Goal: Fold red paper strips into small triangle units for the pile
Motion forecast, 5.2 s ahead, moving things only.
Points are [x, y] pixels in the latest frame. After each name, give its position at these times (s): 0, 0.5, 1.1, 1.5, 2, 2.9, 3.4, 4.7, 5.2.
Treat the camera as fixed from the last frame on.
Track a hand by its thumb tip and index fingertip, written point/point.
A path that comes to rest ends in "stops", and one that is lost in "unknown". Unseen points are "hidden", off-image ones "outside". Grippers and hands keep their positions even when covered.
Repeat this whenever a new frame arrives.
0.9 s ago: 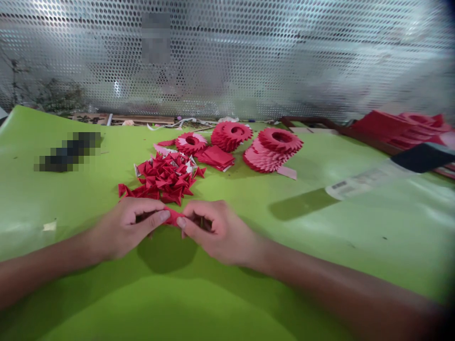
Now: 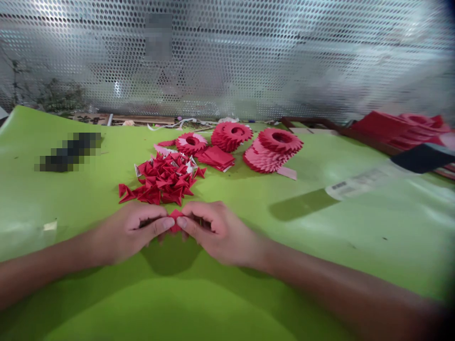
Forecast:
red paper triangle unit: [176, 221] [177, 225] [178, 221] [177, 217] [179, 216] [180, 217] [176, 229] [178, 216] [168, 212]
left hand: [175, 220]/[159, 243] [175, 233]/[171, 223] [174, 224]/[172, 226] [173, 222]/[172, 218] [174, 222]/[171, 223] [171, 218]/[168, 231] [170, 227]/[167, 229] [171, 216]/[165, 232] [170, 213]/[162, 234]
right hand: [177, 221]/[185, 236] [173, 221]/[184, 236] [177, 227]/[184, 234] [176, 220]/[181, 231] [177, 222]/[180, 230] [176, 223]/[179, 229] [177, 231]/[177, 234] [172, 222]/[178, 233] [176, 226]/[173, 218]

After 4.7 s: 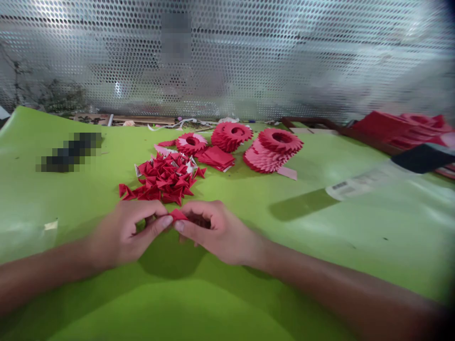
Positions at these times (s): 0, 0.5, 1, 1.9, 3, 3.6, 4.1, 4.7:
red paper triangle unit: [178, 216] [168, 212] [168, 216] [170, 217] [170, 216] [171, 222] stops
left hand: [171, 215]/[165, 232] [170, 212]/[162, 234] [172, 217]/[164, 236] [169, 217]/[159, 242] [174, 223]/[176, 239] [169, 225]/[157, 247] [171, 228]/[156, 249] [171, 225]/[154, 245]
right hand: [172, 222]/[178, 233] [176, 225]/[173, 218] [177, 224]/[171, 227] [176, 216]/[174, 209] [173, 214]/[179, 235] [177, 226]/[190, 242] [179, 225]/[193, 241] [175, 223]/[185, 240]

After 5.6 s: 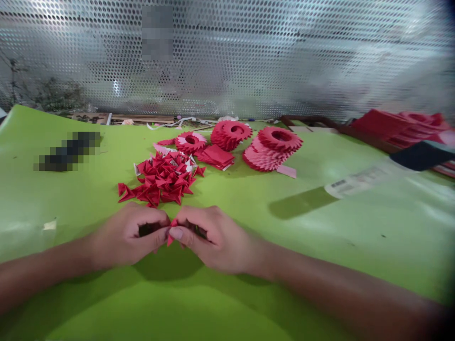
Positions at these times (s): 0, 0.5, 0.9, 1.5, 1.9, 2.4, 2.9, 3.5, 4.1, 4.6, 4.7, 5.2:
red paper triangle unit: [172, 231] [176, 225] [172, 226] [176, 219] hidden hidden hidden hidden hidden hidden hidden hidden
red paper strip: hidden hidden hidden hidden hidden [214, 156] [214, 158] [179, 217] [175, 210] stops
left hand: [174, 230]/[156, 246] [175, 231]/[159, 245] [174, 232]/[156, 250] [173, 224]/[155, 243] [154, 192]/[139, 208] [153, 201]/[144, 212] [154, 205]/[143, 218] [162, 221]/[171, 221] [167, 206]/[166, 204] [168, 209]/[171, 207] stops
right hand: [168, 231]/[182, 241] [175, 221]/[190, 237] [174, 226]/[188, 239] [174, 223]/[186, 240] [208, 171]/[207, 166] [223, 160]/[221, 160] [226, 158]/[225, 161] [183, 207]/[185, 216] [179, 216]/[174, 212] [182, 210]/[172, 204] stops

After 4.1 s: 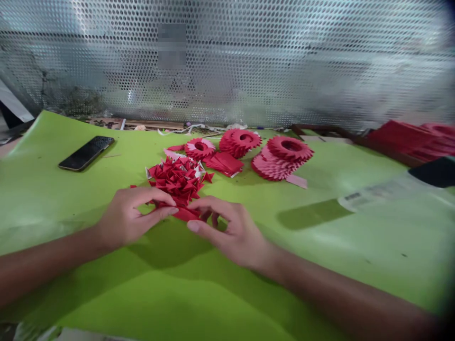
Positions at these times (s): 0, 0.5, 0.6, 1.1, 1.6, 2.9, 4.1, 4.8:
red paper strip: [184, 214] [183, 214] [183, 213] [182, 215] [183, 217] [186, 208] [176, 254] [177, 255]
left hand: [176, 209]/[176, 208] [177, 212]/[180, 210] [177, 211]/[180, 209] [178, 213]/[180, 212] [178, 213]/[182, 214] [176, 206]/[173, 206] [186, 232]/[175, 237] [178, 219]/[176, 228]
right hand: [188, 220]/[182, 215] [190, 214]/[181, 208] [190, 215]/[181, 209] [188, 213]/[179, 210] [182, 221]/[184, 221] [186, 215]/[194, 223] [184, 254]/[176, 250] [182, 251]/[183, 258]

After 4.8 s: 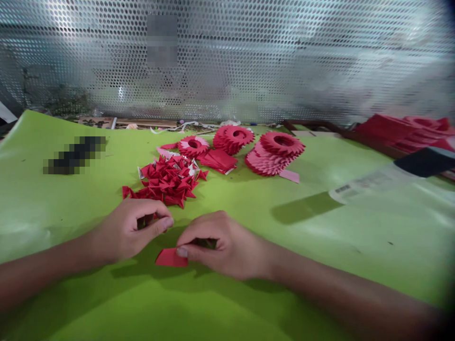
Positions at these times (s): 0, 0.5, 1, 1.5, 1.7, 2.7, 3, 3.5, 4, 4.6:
red paper strip: [172, 257] [173, 247] [174, 229] [176, 248] [177, 239] [176, 229] [177, 230] [177, 228] [178, 220] [177, 224]
left hand: [172, 219]/[171, 228] [175, 227]/[168, 239] [164, 207]/[165, 215] [174, 225]/[170, 237] [175, 225]/[172, 233] [173, 226]/[169, 240] [171, 227]/[170, 239] [172, 226]/[171, 239] [170, 223]/[176, 231] [171, 220]/[173, 227]
right hand: [177, 252]/[178, 259] [178, 257]/[174, 256] [199, 231]/[196, 241] [179, 263]/[174, 263] [176, 246]/[177, 251] [181, 228]/[189, 242] [182, 229]/[188, 242] [181, 230]/[187, 242] [179, 225]/[177, 220] [180, 221]/[178, 224]

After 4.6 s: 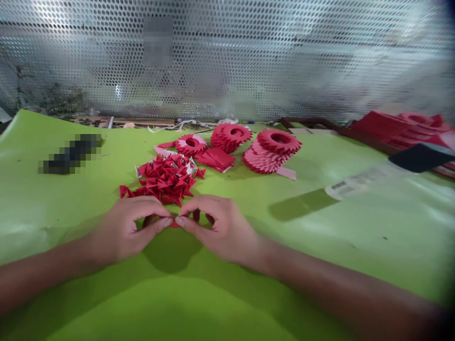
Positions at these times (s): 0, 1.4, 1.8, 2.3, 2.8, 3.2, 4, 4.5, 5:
red paper strip: [174, 223] [176, 215] [176, 213] [175, 212] [173, 219] [174, 232] [174, 223] [179, 222] [178, 221]
left hand: [168, 218]/[171, 226] [168, 216]/[166, 226] [168, 213]/[165, 222] [169, 213]/[171, 219] [172, 221]/[160, 232] [181, 243]/[166, 248] [169, 231]/[160, 234] [163, 234]/[176, 228] [166, 238]/[177, 231]
right hand: [178, 219]/[176, 222] [181, 210]/[177, 218] [183, 207]/[177, 214] [184, 206]/[173, 209] [179, 225]/[175, 217] [173, 243]/[167, 234] [187, 219]/[178, 220] [191, 228]/[182, 227] [184, 214]/[188, 217]

